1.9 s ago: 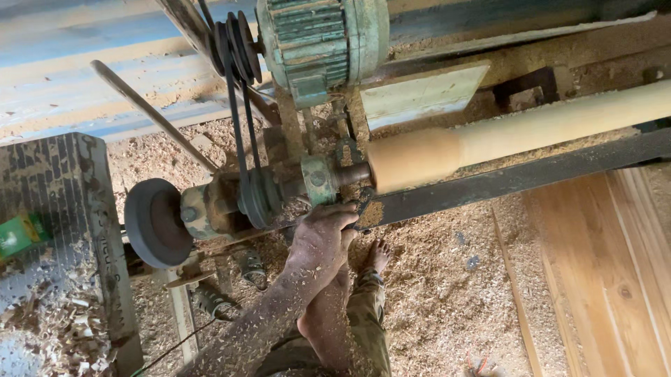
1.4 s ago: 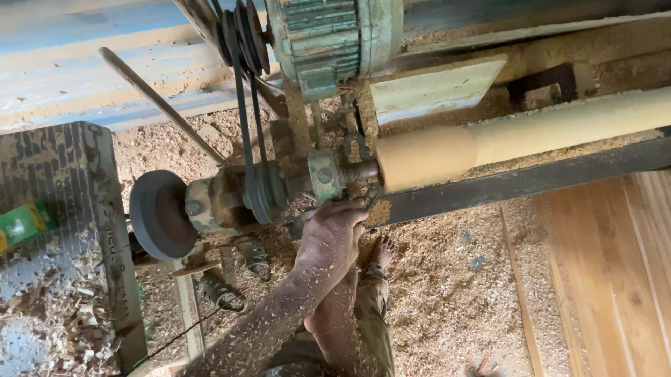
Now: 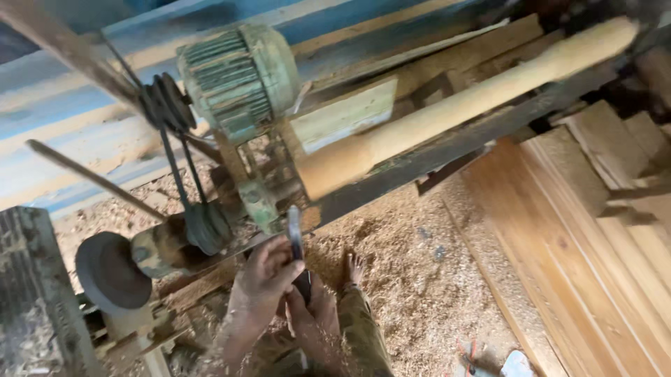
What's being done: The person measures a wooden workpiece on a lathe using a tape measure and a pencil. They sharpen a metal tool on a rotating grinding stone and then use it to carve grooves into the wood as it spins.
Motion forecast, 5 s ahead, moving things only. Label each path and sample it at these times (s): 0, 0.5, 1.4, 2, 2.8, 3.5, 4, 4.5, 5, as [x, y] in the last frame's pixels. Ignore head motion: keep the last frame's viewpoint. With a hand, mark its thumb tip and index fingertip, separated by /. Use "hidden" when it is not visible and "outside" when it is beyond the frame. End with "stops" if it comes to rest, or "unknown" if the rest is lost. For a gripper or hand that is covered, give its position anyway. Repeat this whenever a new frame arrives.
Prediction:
metal turning chisel: [300, 262] [415, 204] [420, 188] [420, 189] [423, 187] [421, 186] [413, 188] [419, 189] [419, 187]
left hand: [302, 262]/[296, 239] [408, 192]/[414, 190] [398, 166]/[409, 172] [397, 166]/[411, 174] [400, 163]/[420, 173] [398, 165]/[419, 169] [400, 163]/[420, 175] [399, 165]/[417, 175] [395, 166]/[412, 173]
right hand: [292, 287]/[294, 278] [429, 226]/[422, 216] [427, 195]/[428, 215] [425, 196]/[424, 215] [427, 193]/[426, 214] [430, 193]/[430, 213] [418, 199]/[412, 218] [423, 197]/[419, 215] [425, 193]/[426, 215]

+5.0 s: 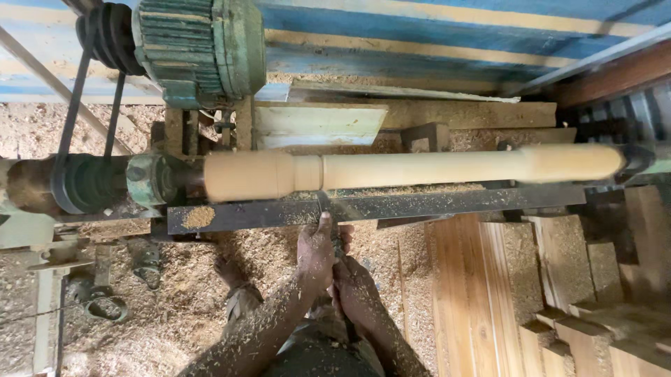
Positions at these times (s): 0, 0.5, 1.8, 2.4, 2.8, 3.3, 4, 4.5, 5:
metal turning chisel: [337, 246] [335, 249] [331, 250] [326, 250] [328, 251] [331, 250] [332, 251] [322, 248] [330, 252]
right hand: [336, 257]/[329, 279] [335, 259]/[328, 282] [328, 265]/[320, 283] [326, 267]/[314, 274] [344, 268]/[323, 271] [335, 270]/[322, 293] [328, 264]/[323, 279] [323, 269]/[311, 279] [352, 293]/[325, 309]

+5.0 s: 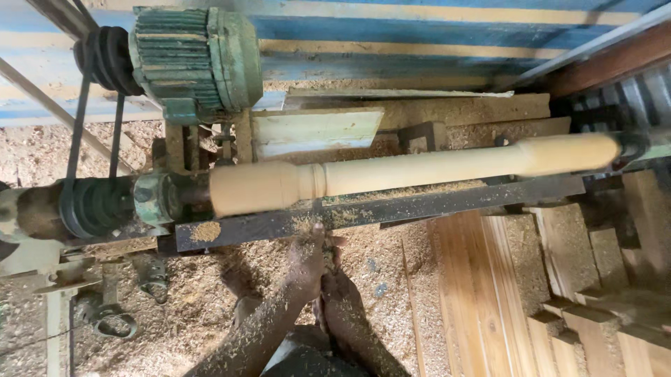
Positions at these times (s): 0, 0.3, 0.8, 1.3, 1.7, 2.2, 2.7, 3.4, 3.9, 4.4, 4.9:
metal turning chisel: [327, 257] [329, 254] [331, 257] [329, 262] [329, 257] [329, 264] [328, 254] [329, 257] [333, 257] [339, 260] [339, 272]
left hand: [322, 227]/[337, 241] [324, 228]/[337, 237] [316, 224]/[336, 238] [327, 241]/[328, 235] [324, 226]/[339, 238] [323, 240]/[341, 254] [317, 226]/[334, 237] [324, 238]/[334, 251] [331, 234]/[342, 240] [332, 234]/[350, 247] [320, 223]/[347, 245]
right hand: [351, 297]/[325, 315] [346, 285]/[328, 308] [341, 268]/[340, 263] [334, 270]/[334, 269] [330, 266]/[327, 268] [329, 272]/[324, 278] [334, 266]/[325, 276] [332, 270]/[325, 283] [336, 265]/[342, 266] [340, 267]/[332, 286] [351, 307]/[356, 315]

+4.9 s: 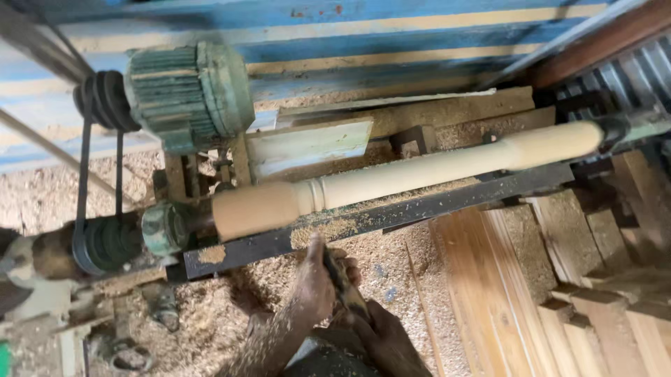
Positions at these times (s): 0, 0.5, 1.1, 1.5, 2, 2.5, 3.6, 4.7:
metal turning chisel: [338, 279] [417, 265] [440, 257] [480, 233] [485, 222] [483, 220] [487, 219] [481, 220]
left hand: [314, 233]/[342, 252] [377, 248]/[399, 256] [426, 249]/[425, 247] [471, 208]/[478, 213] [469, 197]/[479, 207] [467, 196]/[478, 206] [466, 198]/[477, 209] [462, 199]/[472, 213]
right hand: [353, 312]/[359, 319] [426, 286]/[428, 273] [452, 276]/[448, 280] [489, 248]/[481, 262] [494, 228]/[486, 247] [490, 227]/[483, 246] [499, 226]/[498, 244] [490, 230]/[489, 249]

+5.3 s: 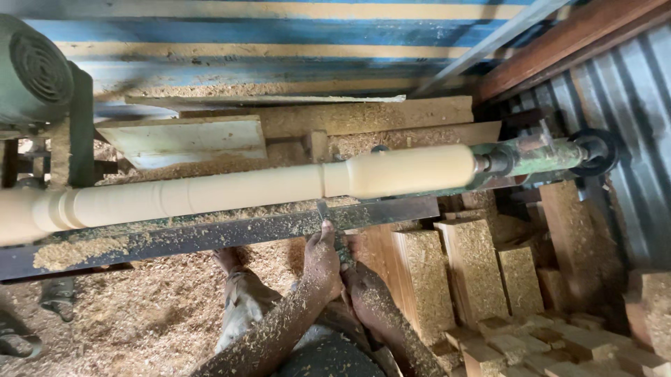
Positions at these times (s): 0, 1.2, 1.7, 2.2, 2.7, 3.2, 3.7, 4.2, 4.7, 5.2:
left hand: [326, 224]/[341, 235] [322, 231]/[336, 235] [322, 229]/[341, 242] [312, 251]/[330, 250] [330, 235]/[334, 247] [332, 237]/[349, 243] [337, 232]/[353, 242] [337, 228]/[352, 242] [339, 247]/[352, 240] [339, 225]/[351, 236]
right hand: [347, 266]/[340, 280] [345, 272]/[338, 285] [350, 272]/[347, 294] [339, 282]/[337, 288] [341, 276]/[339, 286] [346, 279]/[349, 277] [350, 276]/[342, 293] [352, 273]/[346, 287] [354, 271]/[350, 284] [357, 264]/[352, 279]

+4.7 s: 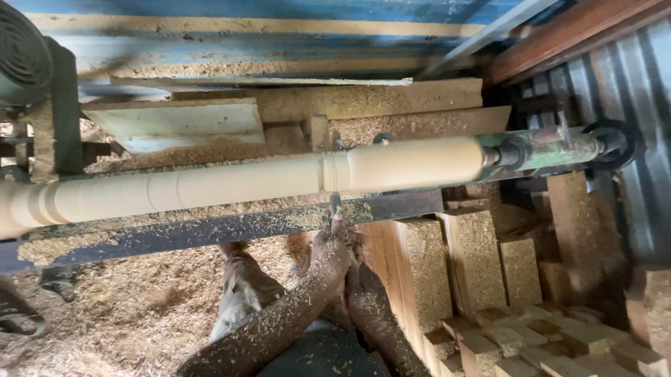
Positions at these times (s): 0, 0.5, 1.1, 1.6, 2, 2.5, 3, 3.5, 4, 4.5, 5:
left hand: [338, 238]/[352, 230] [338, 215]/[351, 227] [340, 224]/[352, 230] [336, 218]/[347, 232] [332, 213]/[353, 229] [335, 219]/[355, 237] [343, 226]/[355, 237] [325, 241]/[354, 239] [341, 234]/[364, 225] [346, 221]/[357, 230] [341, 212]/[361, 233]
right hand: [353, 263]/[349, 275] [356, 257]/[351, 270] [345, 265]/[334, 284] [358, 257]/[352, 270] [358, 258]/[354, 260] [343, 272]/[343, 272] [349, 274]/[348, 268] [347, 275]/[349, 275] [356, 254]/[349, 272] [349, 261]/[347, 272] [354, 253]/[347, 255]

